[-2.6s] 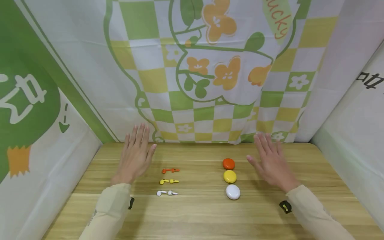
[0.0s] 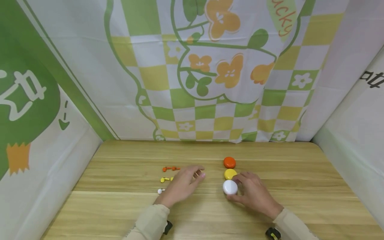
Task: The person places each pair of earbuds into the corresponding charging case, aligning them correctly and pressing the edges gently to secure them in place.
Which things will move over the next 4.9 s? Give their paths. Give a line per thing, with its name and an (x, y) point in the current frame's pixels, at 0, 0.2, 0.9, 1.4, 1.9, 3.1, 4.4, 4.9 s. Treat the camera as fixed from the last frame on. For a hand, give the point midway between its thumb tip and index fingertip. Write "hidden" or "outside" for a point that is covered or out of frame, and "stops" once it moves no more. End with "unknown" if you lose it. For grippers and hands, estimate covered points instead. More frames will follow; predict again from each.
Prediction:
white charging case: (230, 187) (227, 185) (219, 182) (215, 178) (214, 175) (216, 175) (215, 173) (217, 172)
left hand: (200, 170) (204, 174) (210, 181) (206, 177) (206, 174) (209, 172) (207, 169) (188, 162)
right hand: (223, 188) (221, 186) (213, 183) (212, 179) (212, 176) stops

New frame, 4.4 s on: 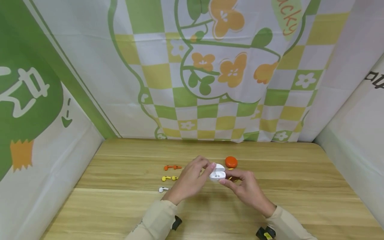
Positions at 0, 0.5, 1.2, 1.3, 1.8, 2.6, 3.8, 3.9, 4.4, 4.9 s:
white earbud: (163, 189) (163, 189) (163, 189) (163, 189) (163, 189) (163, 189) (176, 168) (179, 167) (198, 164) (206, 164)
left hand: (209, 168) (190, 161) (162, 171) (160, 174) (159, 185) (159, 188) (172, 166) (175, 165) (193, 163) (202, 163)

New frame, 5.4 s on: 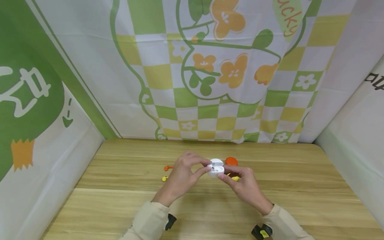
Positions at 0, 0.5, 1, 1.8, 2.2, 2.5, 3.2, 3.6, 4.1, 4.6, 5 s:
white earbud: (174, 191) (174, 191) (174, 191) (174, 191) (174, 191) (174, 191) (175, 190) (175, 187) (178, 183) (182, 177) (186, 172)
left hand: (206, 166) (206, 167) (205, 168) (178, 170) (170, 178) (169, 183) (171, 189) (171, 188) (173, 184) (179, 178) (182, 173)

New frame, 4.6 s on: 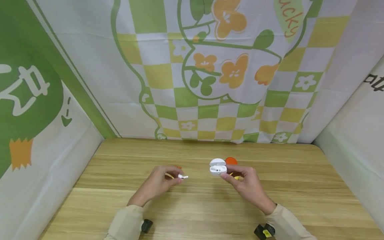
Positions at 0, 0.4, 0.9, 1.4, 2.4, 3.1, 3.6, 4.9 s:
white earbud: (182, 177) (186, 172) (187, 171) (188, 169) (197, 164) (211, 167) hidden hidden
left hand: (178, 178) (182, 173) (185, 172) (186, 167) (194, 163) (207, 168) (209, 168) (202, 164)
right hand: (215, 170) (215, 170) (214, 170) (215, 170) (210, 171) stops

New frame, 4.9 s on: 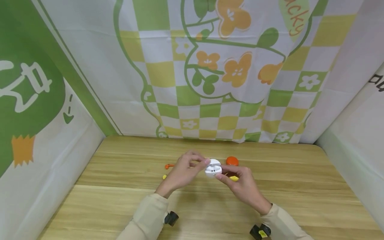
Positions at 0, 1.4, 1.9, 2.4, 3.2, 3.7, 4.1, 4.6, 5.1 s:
white charging case: (213, 169) (215, 171) (218, 175) (229, 178) (247, 175) (256, 163) stops
left hand: (204, 163) (207, 169) (207, 169) (185, 158) (172, 155) (169, 155) (168, 155) (169, 157) (176, 161)
right hand: (210, 171) (208, 171) (209, 176) (220, 179) (238, 175) (247, 163) (247, 161) (246, 160) (231, 170)

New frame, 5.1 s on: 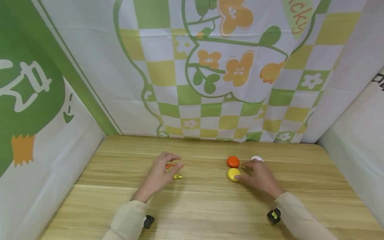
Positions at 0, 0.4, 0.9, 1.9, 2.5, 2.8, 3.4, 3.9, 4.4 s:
yellow charging case: (234, 175) (234, 174) (234, 174) (222, 174) (218, 175) (218, 173) stops
left hand: (177, 161) (184, 163) (188, 164) (210, 171) (211, 174) (210, 171) (212, 170) (212, 168) (210, 167)
right hand: (232, 170) (227, 173) (226, 174) (215, 176) (212, 176) (214, 174) stops

